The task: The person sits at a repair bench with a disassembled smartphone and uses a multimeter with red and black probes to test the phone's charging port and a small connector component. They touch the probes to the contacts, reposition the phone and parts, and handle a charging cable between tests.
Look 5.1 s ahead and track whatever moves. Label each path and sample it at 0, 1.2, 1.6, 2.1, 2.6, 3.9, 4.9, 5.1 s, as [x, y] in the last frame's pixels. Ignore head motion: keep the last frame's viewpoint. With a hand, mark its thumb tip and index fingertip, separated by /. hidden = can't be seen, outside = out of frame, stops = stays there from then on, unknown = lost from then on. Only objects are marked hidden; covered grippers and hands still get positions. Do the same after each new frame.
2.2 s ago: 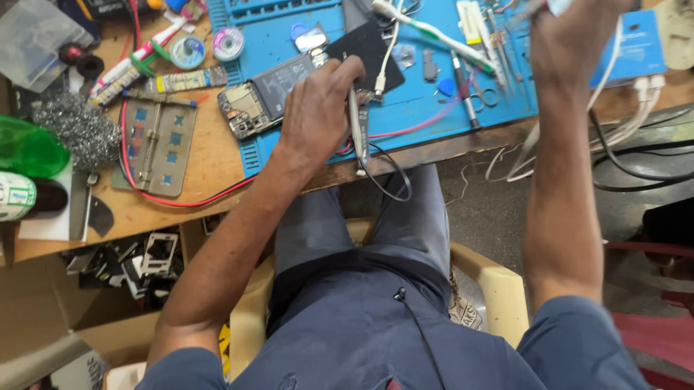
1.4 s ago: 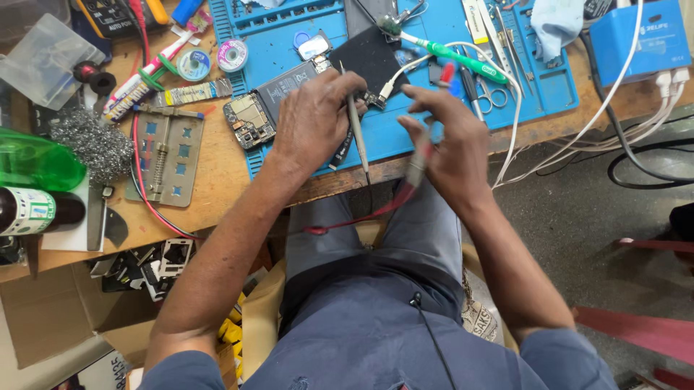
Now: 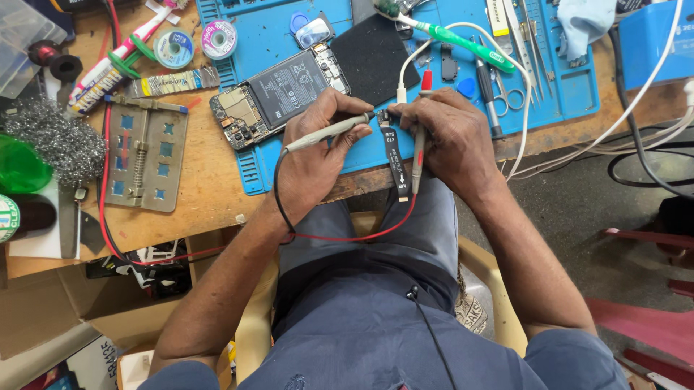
grey multimeter probe with black lead: [329, 131] [342, 122] [340, 117] [344, 116] [349, 123] [362, 126] [382, 122] [378, 119]
grey multimeter probe with red lead: [420, 139] [487, 187] [459, 166] [448, 163] [437, 169] [434, 170] [442, 161] [451, 159]
left hand: [374, 128]/[364, 111] [381, 130]/[364, 124] [382, 128]/[364, 121] [381, 126]/[363, 118] [387, 124]/[371, 115] [391, 126]/[375, 121] [394, 123]/[382, 113] [388, 119]/[379, 112]
right hand: [409, 125]/[396, 109] [450, 155]/[450, 129] [414, 152]/[426, 128] [406, 143]/[412, 127] [401, 145]/[407, 132] [398, 145]/[405, 132] [404, 136]/[410, 123] [417, 136]/[422, 125]

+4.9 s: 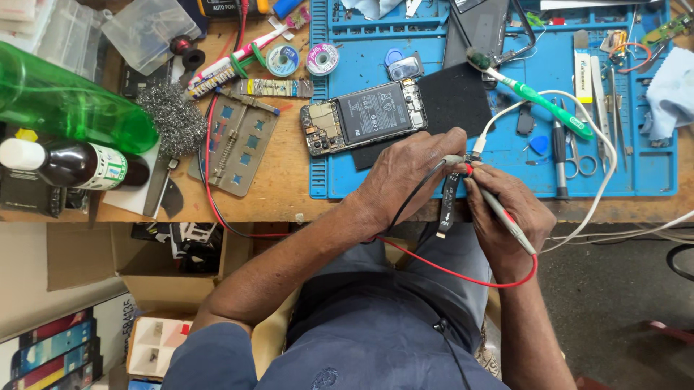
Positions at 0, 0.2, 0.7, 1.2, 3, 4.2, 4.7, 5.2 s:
grey multimeter probe with black lead: [451, 161] [448, 158] [439, 157] [438, 158] [448, 156] [445, 145] [414, 122] [379, 117]
grey multimeter probe with red lead: [501, 211] [511, 211] [520, 218] [512, 216] hidden [524, 217] [501, 206] [510, 197]
white USB charging cable: [605, 141] [605, 141] [605, 141] [605, 141] [605, 141] [605, 141] [616, 153] [610, 166]
black flex ribbon cable: [448, 203] [448, 203] [448, 203] [448, 203] [448, 203] [447, 201] [439, 199] [435, 193]
left hand: [463, 165]/[454, 153] [457, 159]/[450, 151] [469, 164]/[450, 156] [468, 165]/[450, 155] [476, 167]/[463, 154] [468, 160]/[457, 150] [453, 142]/[440, 142] [420, 132]/[421, 133]
right hand: [467, 178]/[477, 168] [480, 182]/[489, 172] [486, 189]/[499, 178] [480, 188]/[494, 176] unknown

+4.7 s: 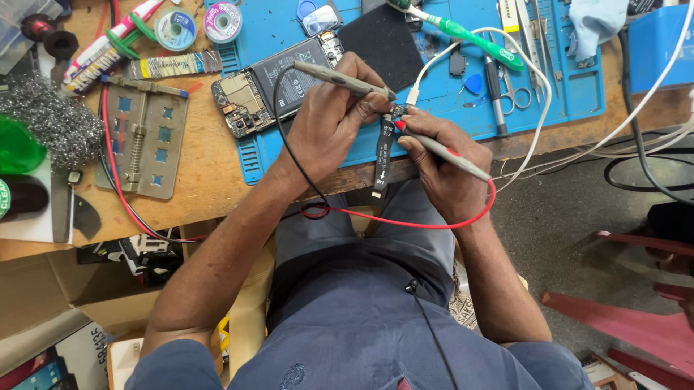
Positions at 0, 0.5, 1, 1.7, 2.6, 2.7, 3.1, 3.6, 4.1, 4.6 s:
grey multimeter probe with black lead: [342, 79] [301, 80] [405, 101] [421, 88] [331, 73] [340, 75] [349, 80] [355, 83] [362, 86] [364, 85]
grey multimeter probe with red lead: [445, 152] [452, 141] [454, 114] [454, 105] [456, 88] [459, 89] [462, 92] [459, 95] [457, 101] [452, 99]
white USB charging cable: [542, 76] [538, 90] stops
black flex ribbon cable: [384, 157] [378, 151] [369, 151] [368, 149] [337, 163] [337, 163] hidden hidden hidden hidden
left hand: [385, 94]/[373, 96] [347, 89]/[350, 90] [376, 112]/[376, 99] [380, 102]/[378, 94] [367, 90]/[372, 82] [369, 98]/[372, 87] [374, 102]/[371, 89] stops
right hand: [400, 139]/[409, 121] [404, 132]/[410, 115] [409, 119]/[407, 115] [410, 115]/[411, 114] [413, 104]/[412, 102] [413, 104]/[411, 101] [417, 104]/[414, 102] [412, 107]/[411, 101] stops

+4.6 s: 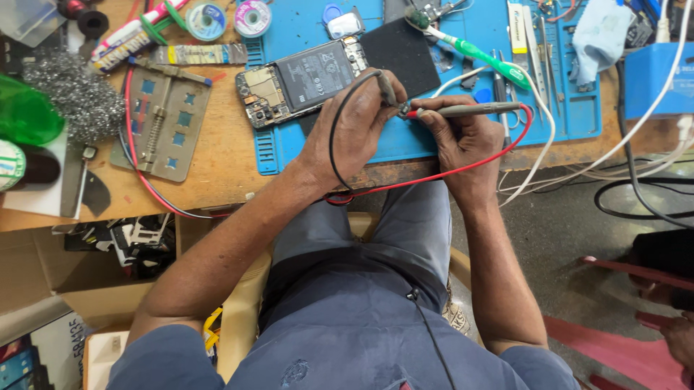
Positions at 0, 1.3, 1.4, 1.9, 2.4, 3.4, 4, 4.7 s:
grey multimeter probe with red lead: [466, 109] [466, 107] [465, 107] [467, 107] [468, 106] [469, 103] [471, 102] [538, 124]
white USB charging cable: [547, 110] [547, 111] [546, 111] [548, 113] [547, 114] [544, 110] [542, 104] [528, 78]
right hand: [424, 112]/[427, 104] [424, 107]/[425, 103] [424, 107]/[424, 102] [424, 108]/[425, 103] [424, 108]/[424, 103] [426, 105]/[427, 101] [426, 104]/[428, 100] [496, 105]/[494, 96]

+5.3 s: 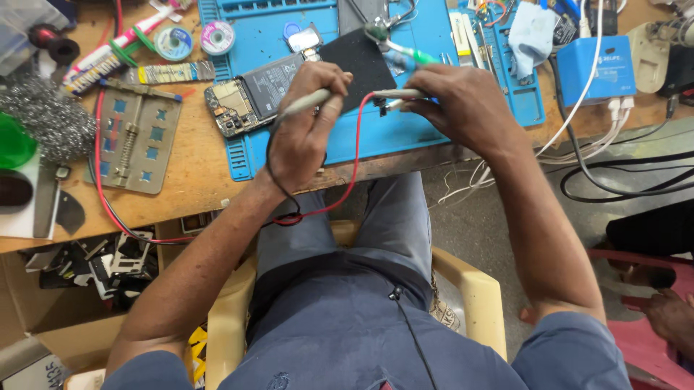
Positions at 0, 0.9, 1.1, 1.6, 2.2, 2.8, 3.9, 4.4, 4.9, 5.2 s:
grey multimeter probe with black lead: [306, 103] [148, 55] [259, 64] [291, 99] [298, 111] [318, 127] [314, 104] [276, 87] [343, 75] [207, 105]
grey multimeter probe with red lead: [403, 94] [436, 189] [454, 179] [411, 165] [406, 175] [392, 199] [436, 178] [446, 184] [460, 192] [471, 198]
white USB charging cable: [473, 179] [416, 235] [426, 230] [388, 142] [389, 149] [383, 163] [402, 144] [393, 22] [449, 69] [488, 102]
small charging port board: [331, 87] [241, 23] [351, 69] [368, 107] [368, 115] [375, 131] hidden [327, 92] [343, 116] [366, 121]
left hand: [341, 95]/[339, 97] [295, 58]/[293, 58] [333, 101]/[344, 97] [358, 127]/[365, 134] [366, 138]/[368, 140] [370, 151]/[368, 155] [361, 115]/[362, 111] [343, 110]/[331, 82] [335, 96]/[336, 85] [254, 92]/[282, 99]
right hand: [405, 107]/[410, 91] [411, 182]/[415, 183] [419, 176]/[423, 173] [393, 156]/[397, 132] [393, 161]/[395, 142] [389, 171]/[388, 154] [400, 184]/[406, 165] [595, 41]/[584, 53] unknown

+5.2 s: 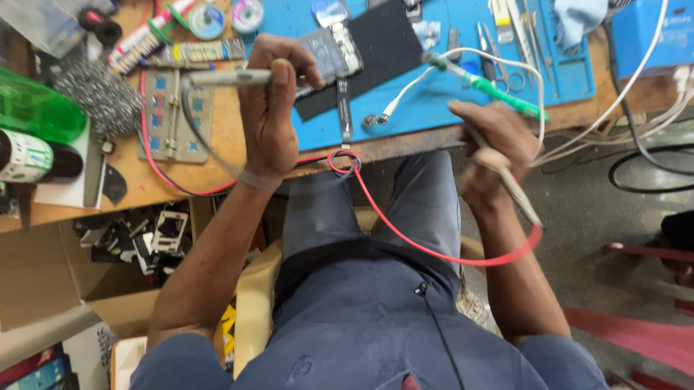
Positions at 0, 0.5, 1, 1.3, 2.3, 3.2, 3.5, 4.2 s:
grey multimeter probe with black lead: [233, 77] [409, 113] [425, 116] [400, 78] [404, 39] [336, 94] [351, 88] [360, 88]
grey multimeter probe with red lead: [503, 175] [435, 161] [552, 189] [538, 187] [555, 17] [448, 141] [438, 130] [458, 147]
white USB charging cable: [526, 69] [531, 109] [497, 98] [491, 114] [411, 14] [493, 36] [493, 36] [489, 55]
small charging port board: [374, 120] [374, 120] [374, 120] [374, 120] [374, 120] [374, 120] [384, 88] [386, 88]
green and white toothbrush: [486, 87] [486, 87] [497, 107] [486, 115] outside stops
left hand: [278, 62]/[306, 72] [388, 130]/[384, 123] [392, 123]/[384, 108] [383, 96]/[372, 83] [382, 71]/[370, 67] [366, 105]/[369, 95] [373, 100]/[373, 87] [377, 99]/[378, 82]
right hand: [491, 148]/[463, 103] [424, 140]/[420, 122] [541, 138]/[553, 144] [514, 143]/[548, 136] outside [409, 123]/[415, 101] [398, 119]/[402, 98] [434, 111]/[434, 86]

